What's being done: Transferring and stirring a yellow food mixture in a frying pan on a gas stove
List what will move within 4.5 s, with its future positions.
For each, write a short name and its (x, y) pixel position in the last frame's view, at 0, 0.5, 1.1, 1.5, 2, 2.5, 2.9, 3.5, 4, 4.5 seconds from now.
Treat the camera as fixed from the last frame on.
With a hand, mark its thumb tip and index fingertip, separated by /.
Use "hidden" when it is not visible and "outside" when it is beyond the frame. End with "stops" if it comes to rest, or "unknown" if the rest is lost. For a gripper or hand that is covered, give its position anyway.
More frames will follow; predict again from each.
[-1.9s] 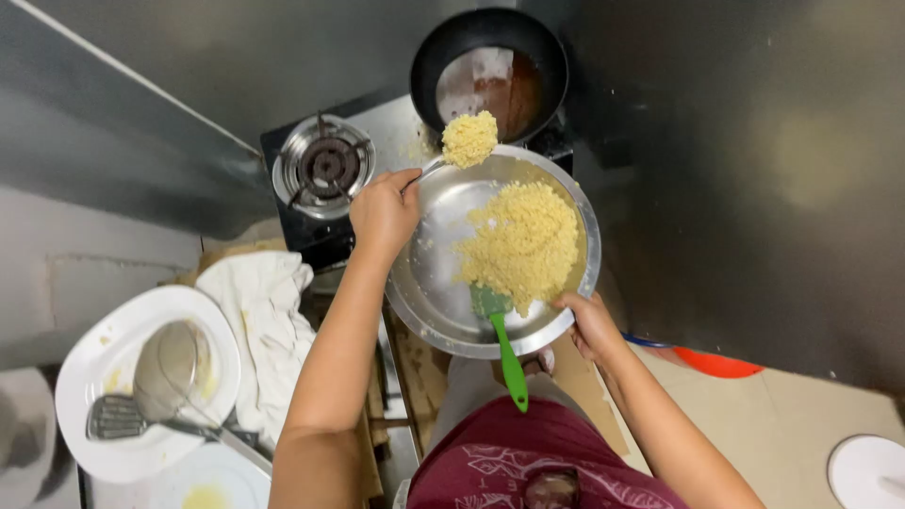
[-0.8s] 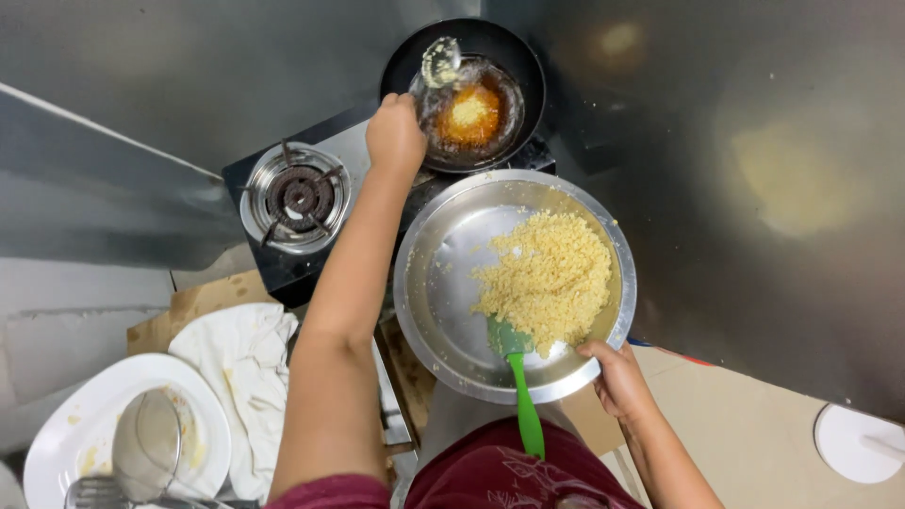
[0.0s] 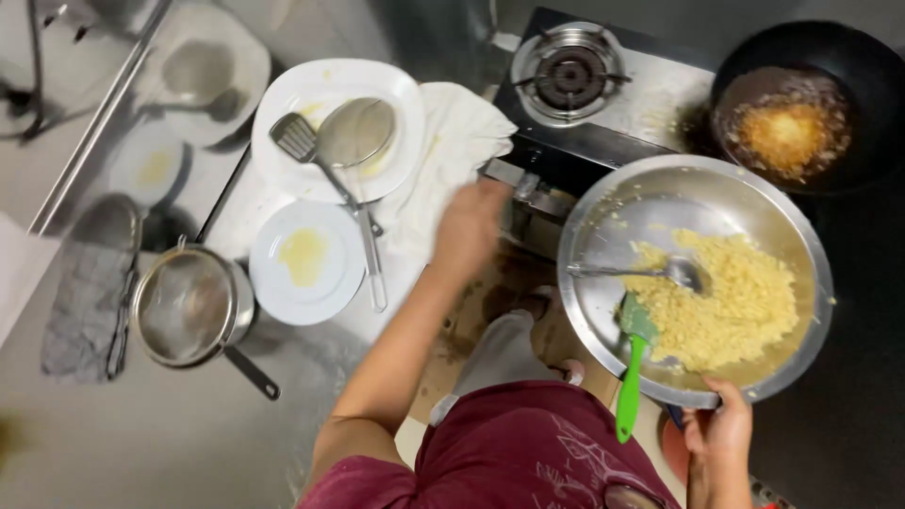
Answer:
steel bowl of yellow mince: (696, 280) (704, 302) (704, 306) (677, 306) (683, 307) (703, 318) (724, 318) (725, 326) (720, 323) (711, 317)
metal spoon: (643, 273) (650, 291) (653, 295) (632, 296) (643, 293) (665, 296) (686, 293) (690, 296) (685, 296) (673, 293)
black slotted spatula: (324, 168) (324, 168) (324, 166) (312, 171) (456, 149) (740, 144) (764, 136) (828, 99) (771, 114) (745, 118)
left hand: (492, 213)/(509, 185) (351, 210)/(355, 213) (362, 206)/(352, 215) (358, 221)/(353, 214) (455, 187)/(454, 171) (677, 160)/(684, 153) (701, 153)/(721, 147) (764, 119)/(795, 105) (712, 129)/(726, 128) (687, 121)/(705, 124)
right hand: (704, 376)/(713, 375) (714, 399)/(720, 405) (718, 405)/(721, 408) (702, 402)/(703, 399) (699, 403)/(703, 399) (700, 411)/(708, 409) (708, 408)/(722, 406) (708, 413)/(728, 410) (708, 412)/(722, 405) (702, 408)/(718, 401)

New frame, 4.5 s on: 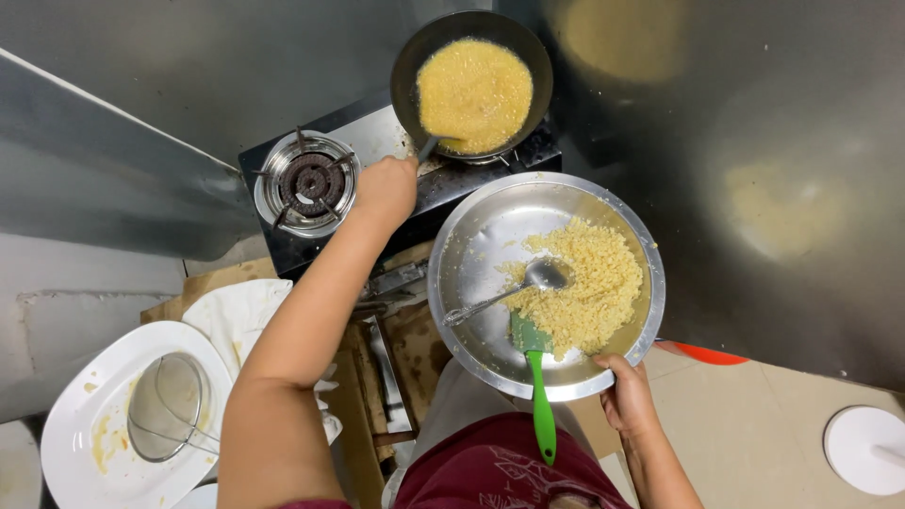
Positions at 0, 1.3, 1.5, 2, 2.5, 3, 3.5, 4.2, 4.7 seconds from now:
steel bowl of yellow mince: (546, 286) (554, 287) (554, 287) (551, 288) (551, 294) (544, 291) (552, 256) (487, 283) (477, 303)
metal spoon: (509, 293) (517, 291) (516, 292) (512, 296) (512, 301) (506, 299) (510, 278) (457, 309) (454, 327)
black slotted spatula: (428, 147) (463, 104) (452, 127) (430, 130) (437, 123) (423, 134) (296, 271) (165, 485) (164, 477)
left hand: (395, 182)/(411, 170) (444, 138)/(452, 128) (430, 162)/(439, 155) (399, 182)/(409, 169) (430, 182)/(428, 170) (426, 190)/(422, 179) (300, 325)/(304, 306) (221, 497)/(194, 508) (427, 358)/(433, 348)
right hand: (599, 359)/(605, 340) (604, 362)/(610, 341) (605, 362)/(612, 341) (607, 360)/(612, 348) (609, 364)/(612, 351) (602, 359)/(608, 353) (619, 321)/(622, 315) (572, 331)/(574, 316) (558, 351)/(560, 335)

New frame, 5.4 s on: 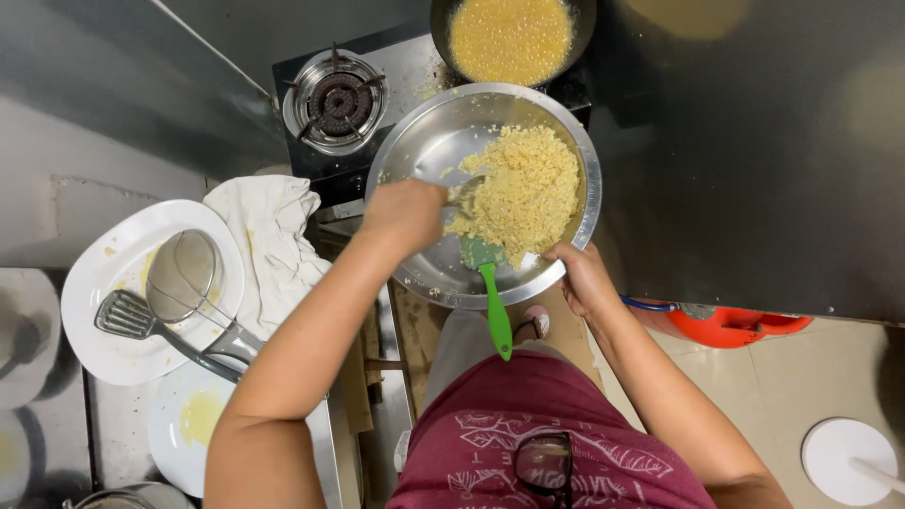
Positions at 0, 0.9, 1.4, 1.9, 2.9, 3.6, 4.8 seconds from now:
steel bowl of yellow mince: (484, 197) (504, 179) (526, 160) (550, 199) (515, 177) (511, 182) (552, 183)
metal spoon: (454, 195) (469, 142) (466, 42) (484, 33) (521, 146) (504, 164) (481, 7)
left hand: (427, 220)/(440, 219) (438, 155)/(451, 153) (437, 59)/(449, 57) (463, 51)/(468, 48) (490, 163)/(507, 156) (471, 176)/(489, 169) (451, 50)/(465, 41)
right hand: (546, 251)/(554, 245) (564, 243)/(571, 238) (576, 227)/(583, 224) (594, 266)/(598, 259) (570, 244)/(577, 241) (566, 243)/(572, 237) (591, 251)/(596, 246)

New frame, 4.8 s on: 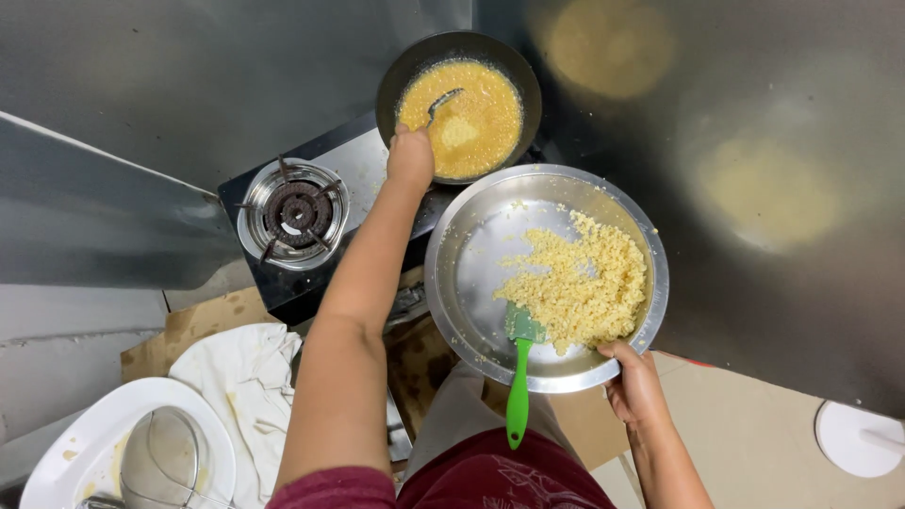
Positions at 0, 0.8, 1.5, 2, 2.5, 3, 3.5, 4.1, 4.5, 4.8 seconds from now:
steel bowl of yellow mince: (546, 279) (549, 293) (556, 324) (583, 317) (591, 325) (588, 319) stops
metal spoon: (433, 109) (492, 301) (497, 327) (526, 305) (536, 311) (532, 307) stops
black slotted spatula: (105, 502) (105, 502) (130, 455) (165, 358) (458, 191) (442, 165) (454, 100) (455, 151) (437, 173) (439, 182)
left hand: (411, 154)/(423, 142) (408, 366)/(408, 332) (173, 478)/(182, 477) (172, 394)/(177, 380) (413, 235)/(421, 214) (417, 198)/(423, 191) (430, 140)/(433, 132) (433, 194)/(436, 186) (405, 197)/(413, 195) (405, 205)/(412, 204)
right hand: (603, 346)/(605, 338) (610, 368)/(619, 373) (612, 400)/(623, 406) (620, 406)/(622, 394) (629, 411)/(637, 409) (633, 405)/(639, 388) (630, 400)/(636, 380) stops

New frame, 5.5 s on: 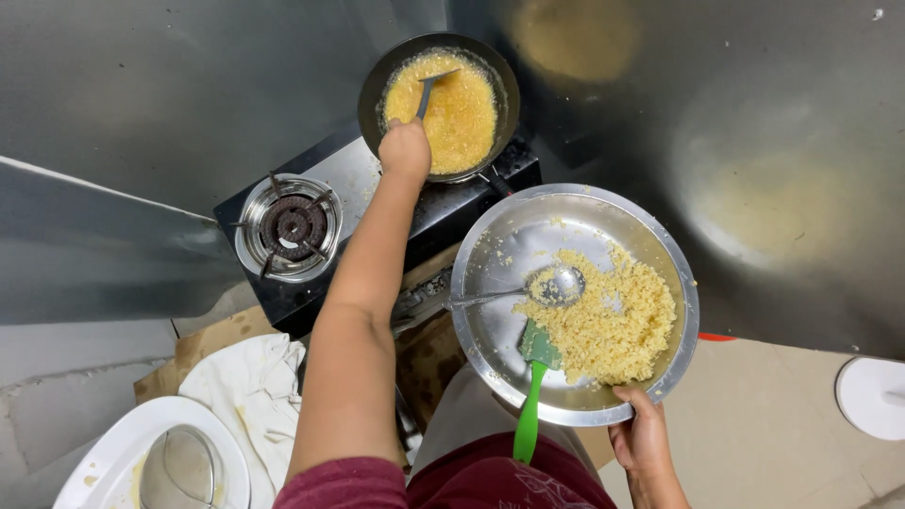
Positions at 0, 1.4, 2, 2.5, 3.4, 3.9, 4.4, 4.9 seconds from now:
black slotted spatula: (426, 95) (426, 158) (407, 93) (437, 147) (409, 130) (411, 172) (424, 134) (440, 123)
left hand: (411, 137)/(418, 131) (399, 195)/(409, 187) (397, 135)/(403, 129) (417, 189)/(423, 181) (398, 189)/(398, 168) (379, 218)/(392, 207) (402, 177)/(410, 164) (423, 161)/(430, 156)

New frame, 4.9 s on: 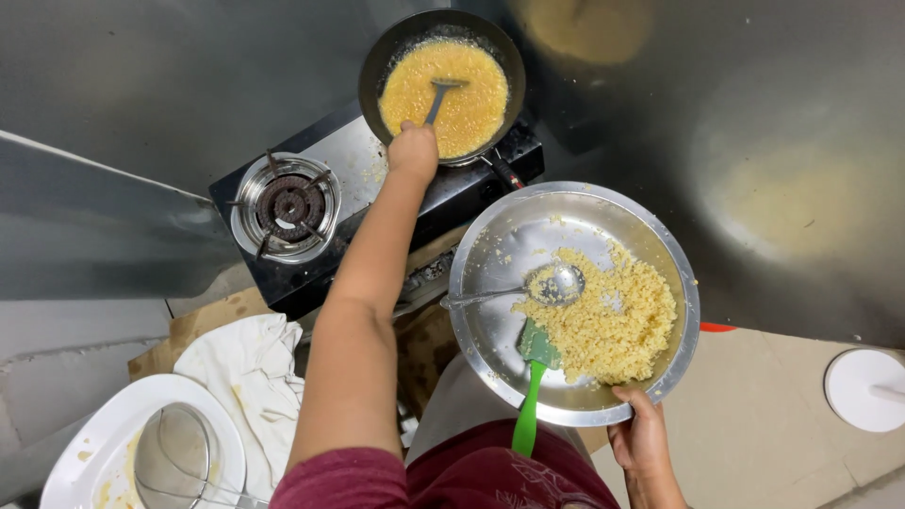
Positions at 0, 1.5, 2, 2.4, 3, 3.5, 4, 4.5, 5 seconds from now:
steel bowl of yellow mince: (574, 304) (575, 302) (575, 293) (575, 298) (580, 303) (561, 292) (525, 282) (433, 299) (421, 301)
metal spoon: (518, 291) (520, 288) (518, 281) (519, 286) (522, 291) (502, 295) (464, 298) (385, 332) (376, 342)
black slotted spatula: (437, 100) (437, 83) (419, 120) (427, 112) (436, 127) (393, 156) (200, 404) outside outside
left hand: (420, 141)/(427, 136) (420, 126)/(426, 117) (401, 164)/(409, 156) (391, 170)/(408, 139) (426, 180)/(423, 157) (397, 201)/(400, 191) (238, 417)/(234, 382) outside (348, 379)/(342, 363)
right hand: (616, 389)/(626, 357) (620, 389)/(628, 358) (619, 380)/(625, 354) (619, 386)/(625, 364) (626, 389)/(633, 373) (625, 364)/(624, 346) (601, 345)/(604, 334) (527, 336)/(531, 334) (508, 345)/(510, 328)

